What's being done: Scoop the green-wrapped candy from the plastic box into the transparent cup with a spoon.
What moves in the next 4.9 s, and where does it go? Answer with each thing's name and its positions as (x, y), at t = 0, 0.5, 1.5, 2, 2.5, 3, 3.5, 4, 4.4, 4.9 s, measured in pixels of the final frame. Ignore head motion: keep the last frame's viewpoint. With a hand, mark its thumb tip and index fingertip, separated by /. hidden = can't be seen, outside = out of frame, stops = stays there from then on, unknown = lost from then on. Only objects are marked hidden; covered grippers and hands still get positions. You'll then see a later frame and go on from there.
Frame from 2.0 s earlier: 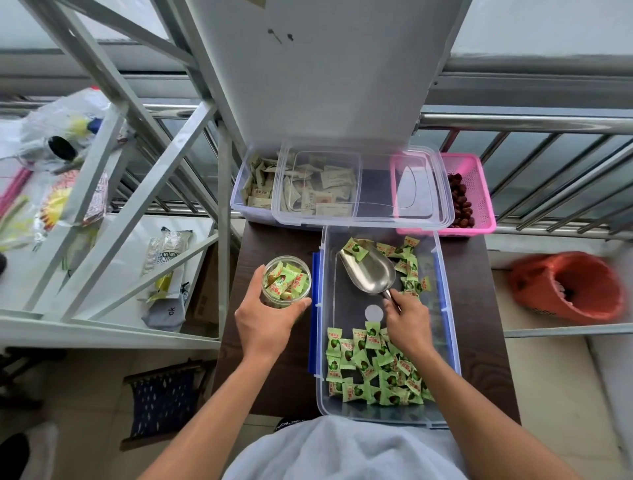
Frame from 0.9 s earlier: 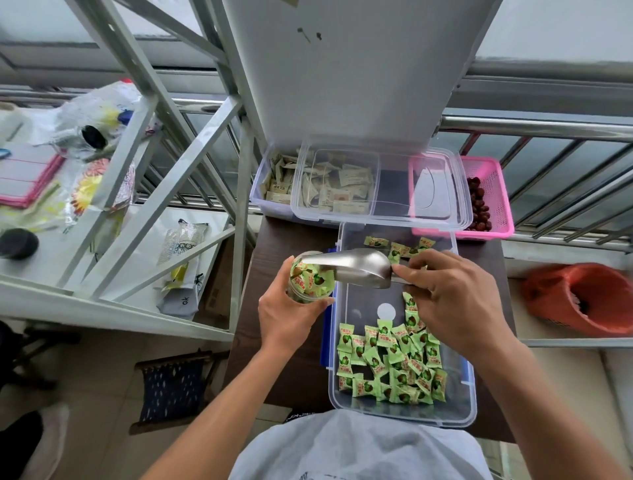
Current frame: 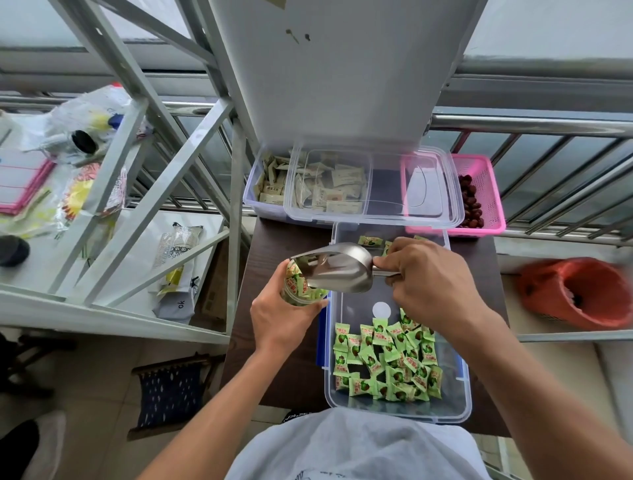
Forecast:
metal scoop: (341, 268) (335, 274) (389, 263) (390, 271) (364, 285) (343, 288) (353, 291) (341, 293) (382, 284) (366, 266)
green-wrapped candy: hidden hidden (373, 248) (371, 253) (329, 275) (314, 275) hidden hidden hidden hidden
green-wrapped candy: (371, 241) (371, 241) (371, 241) (371, 241) (371, 241) (371, 241) (371, 241) (371, 241) (371, 241) (357, 238)
left hand: (332, 303)/(300, 260) (325, 308)/(304, 270) (320, 298)/(279, 259) (325, 301)/(288, 260) (329, 303)/(291, 263) (329, 301)/(300, 266) (329, 301)/(296, 265) (329, 301)/(303, 270) (314, 304)/(277, 272) (322, 302)/(284, 268)
right hand: (390, 270)/(366, 263) (382, 275)/(363, 272) (402, 289)/(401, 299) (412, 299)/(407, 297) (404, 300)/(403, 312) (373, 287)/(381, 308) (386, 286)/(396, 308) (371, 291)/(378, 315) (403, 298)/(395, 304) (380, 291)/(384, 284)

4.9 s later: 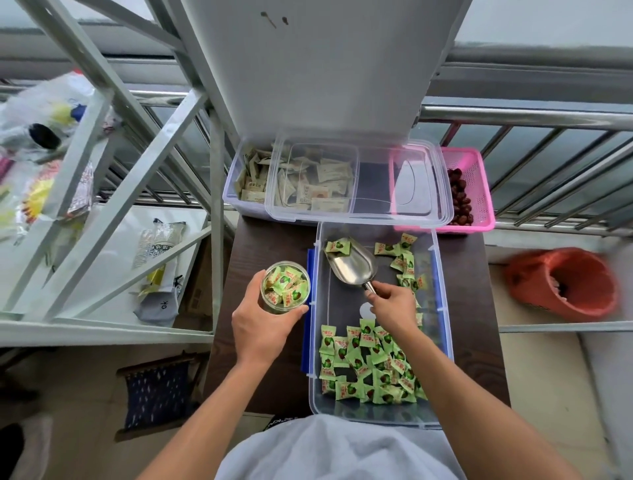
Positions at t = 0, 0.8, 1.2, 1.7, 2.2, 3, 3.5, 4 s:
transparent plastic cup: (285, 287) (288, 285) (290, 285) (291, 283) (290, 282) (277, 279) (280, 282) (269, 297)
metal scoop: (353, 266) (327, 289) (332, 292) (348, 290) (330, 288) (355, 260) (374, 284) (368, 291)
green-wrapped candy: (338, 247) (293, 285) (287, 284) hidden hidden hidden hidden hidden
left hand: (306, 308)/(266, 273) (311, 304)/(287, 275) (311, 303)/(287, 275) (311, 304)/(285, 265) (310, 304)/(280, 266) (302, 296)/(267, 268) (303, 301)/(267, 271) (292, 316)/(254, 285)
right hand: (368, 292)/(372, 284) (360, 290)/(351, 293) (367, 285)/(366, 302) (391, 286)/(384, 299) (374, 286)/(368, 302) (391, 280)/(384, 295) (392, 306)/(391, 323) (371, 330)/(374, 328)

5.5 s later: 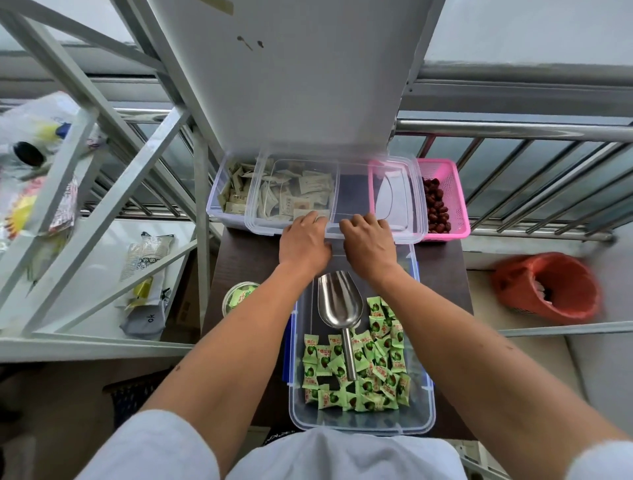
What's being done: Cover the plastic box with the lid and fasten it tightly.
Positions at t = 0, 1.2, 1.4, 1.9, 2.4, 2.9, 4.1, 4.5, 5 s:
clear plastic lid: (336, 196) (326, 189) (356, 213) (355, 324) (362, 335) (362, 333) stops
left hand: (328, 241)/(323, 220) (331, 220)/(211, 187) (318, 230)/(246, 196) (328, 306)/(280, 270) (333, 314)/(298, 279) (315, 310)/(298, 282) (312, 308)/(278, 299) (313, 308)/(278, 298) (315, 309)/(285, 295)
right hand: (358, 246)/(351, 239) (379, 239)/(403, 233) (419, 249)/(442, 254) (406, 296)/(412, 305) (406, 312)/(426, 305) (404, 315)/(421, 307) (402, 311)/(414, 318) (402, 313)/(413, 319) (407, 317)/(417, 301)

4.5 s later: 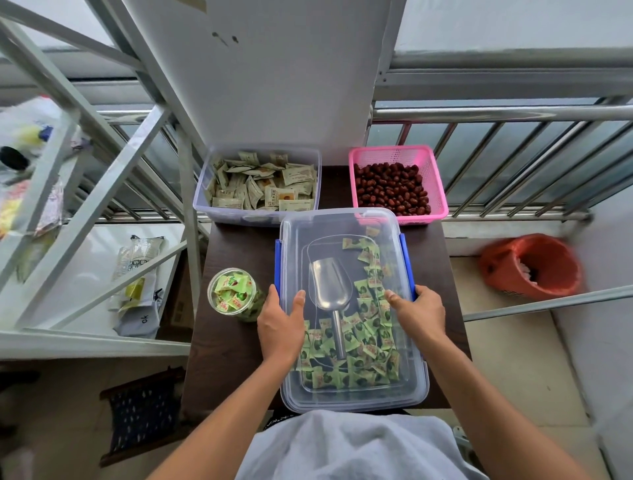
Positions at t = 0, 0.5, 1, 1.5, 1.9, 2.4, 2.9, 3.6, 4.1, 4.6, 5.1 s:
left hand: (301, 290)/(267, 284) (303, 291)/(273, 280) (296, 291)/(274, 281) (296, 291)/(275, 281) (298, 291)/(261, 294) (299, 292)/(269, 292) (298, 294)/(267, 281) (299, 296)/(276, 279) (302, 298)/(277, 282) (303, 297)/(279, 280) (297, 293)/(276, 276)
right hand: (386, 290)/(397, 296) (390, 293)/(399, 278) (396, 286)/(394, 287) (394, 287)/(404, 279) (390, 285)/(429, 284) (391, 286)/(421, 286) (393, 287)/(401, 283) (397, 287)/(395, 293) (397, 286)/(395, 289) stops

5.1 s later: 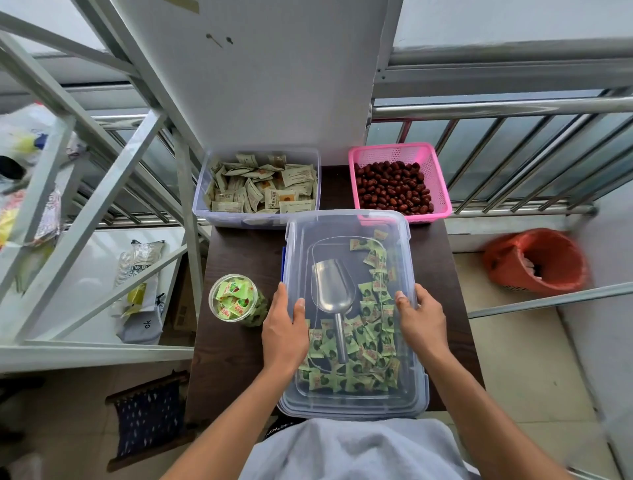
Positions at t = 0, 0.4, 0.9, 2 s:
left hand: (299, 298)/(278, 281) (300, 295)/(278, 278) (299, 295)/(272, 284) (325, 280)/(288, 258)
right hand: (399, 291)/(403, 288) (398, 291)/(406, 287) (391, 289)/(425, 285) (387, 285)/(406, 272)

